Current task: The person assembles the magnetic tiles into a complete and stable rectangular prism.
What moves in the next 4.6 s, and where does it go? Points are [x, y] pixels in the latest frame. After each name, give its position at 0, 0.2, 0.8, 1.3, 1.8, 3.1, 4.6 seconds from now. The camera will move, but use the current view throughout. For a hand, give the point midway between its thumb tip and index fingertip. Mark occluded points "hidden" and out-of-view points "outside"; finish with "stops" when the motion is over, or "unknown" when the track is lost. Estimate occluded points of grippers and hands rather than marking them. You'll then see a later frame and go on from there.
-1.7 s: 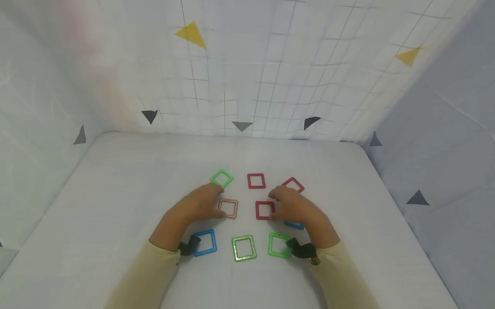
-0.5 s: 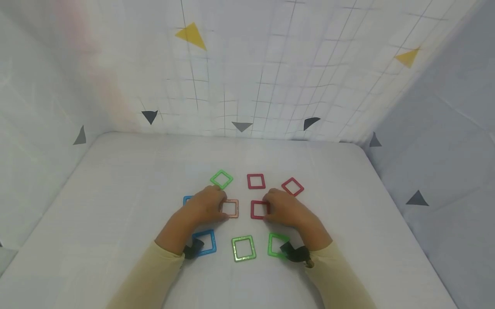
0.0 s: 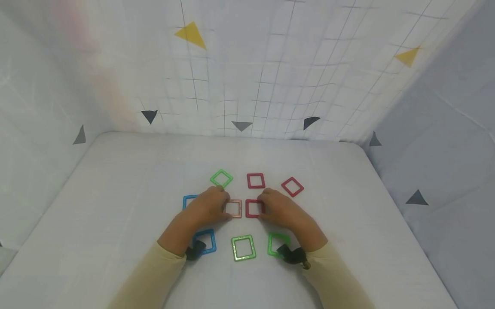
blue square magnetic tile: [190, 202] [190, 202] [190, 202] [190, 202] hidden [201, 202] [215, 199]
left hand: [236, 212] [237, 212] [237, 211] [230, 206] [218, 202] [207, 206] [225, 196]

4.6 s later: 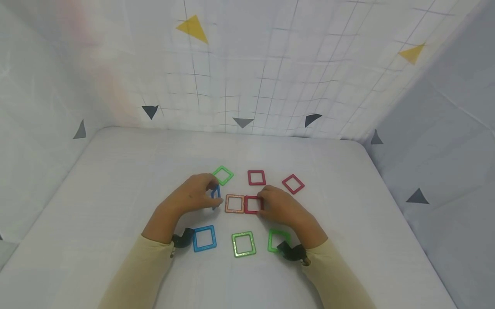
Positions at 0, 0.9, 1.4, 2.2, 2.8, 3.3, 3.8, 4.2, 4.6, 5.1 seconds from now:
lime green square magnetic tile: [244, 244] [244, 244] [244, 244] [244, 244] [244, 244] [244, 244] [244, 241] [241, 233] [240, 226] [238, 217]
right hand: [261, 207] [261, 207] [262, 208] [259, 206] [251, 225] [249, 234] [248, 232] [247, 225] [246, 219] [245, 214]

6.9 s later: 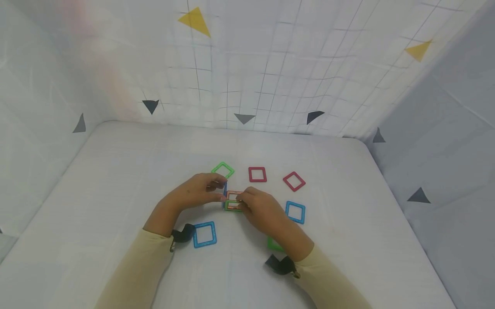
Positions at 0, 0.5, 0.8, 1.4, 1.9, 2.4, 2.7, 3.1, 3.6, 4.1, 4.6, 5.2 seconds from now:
green square magnetic tile: [275, 245] [275, 245] [275, 245] [275, 245] [275, 245] [275, 245] [276, 233] [277, 230] [277, 229] [268, 220] [260, 211] [255, 207]
right hand: [242, 205] [242, 206] [245, 205] [269, 210] [276, 225] [276, 227] [276, 224] [276, 222] [277, 223] [272, 214] [264, 207] [257, 205]

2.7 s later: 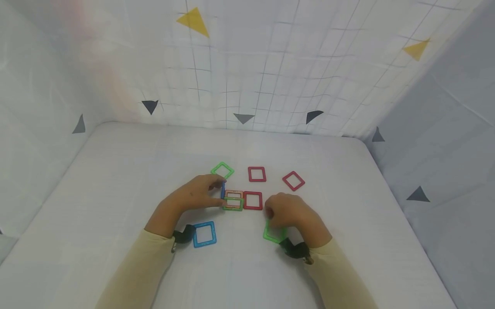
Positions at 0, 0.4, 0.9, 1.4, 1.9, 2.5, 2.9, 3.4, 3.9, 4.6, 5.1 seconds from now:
red square magnetic tile: [253, 200] [253, 200] [253, 200] [253, 200] [253, 200] [253, 200] [253, 200] [253, 200] [250, 203] [245, 211] [243, 214]
green square magnetic tile: [275, 232] [276, 229] [276, 228] [267, 219] [260, 210] [254, 206] [253, 206] [252, 207] [249, 209] [240, 216] [237, 218]
right hand: [276, 224] [276, 221] [277, 222] [271, 213] [263, 206] [257, 204] [254, 205] [266, 191] [262, 197] [255, 207] [257, 210]

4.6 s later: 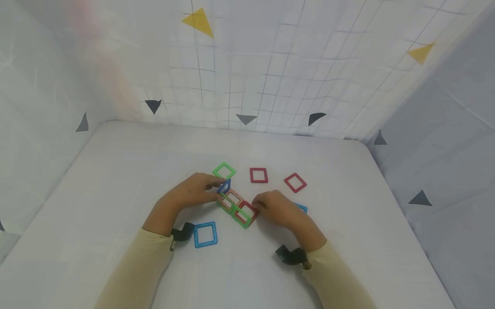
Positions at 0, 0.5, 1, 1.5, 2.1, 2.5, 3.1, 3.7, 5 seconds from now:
blue square magnetic tile: [302, 209] [302, 209] [302, 209] [302, 209] [297, 215] [295, 215] [280, 203] [269, 200] [260, 197]
right hand: [257, 208] [259, 211] [273, 205] [285, 200] [297, 202] [296, 206] [282, 196] [274, 197] [268, 200]

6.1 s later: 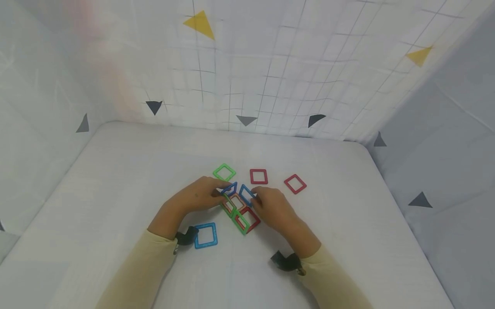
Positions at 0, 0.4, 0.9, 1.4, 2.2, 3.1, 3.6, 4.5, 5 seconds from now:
red square magnetic tile with green back: [295, 184] [295, 184] [295, 184] [295, 184] [295, 184] [288, 185] [284, 186] stops
right hand: [255, 198] [253, 200] [252, 198] [251, 198] [264, 195] [287, 185] [288, 188] [289, 184] [290, 183]

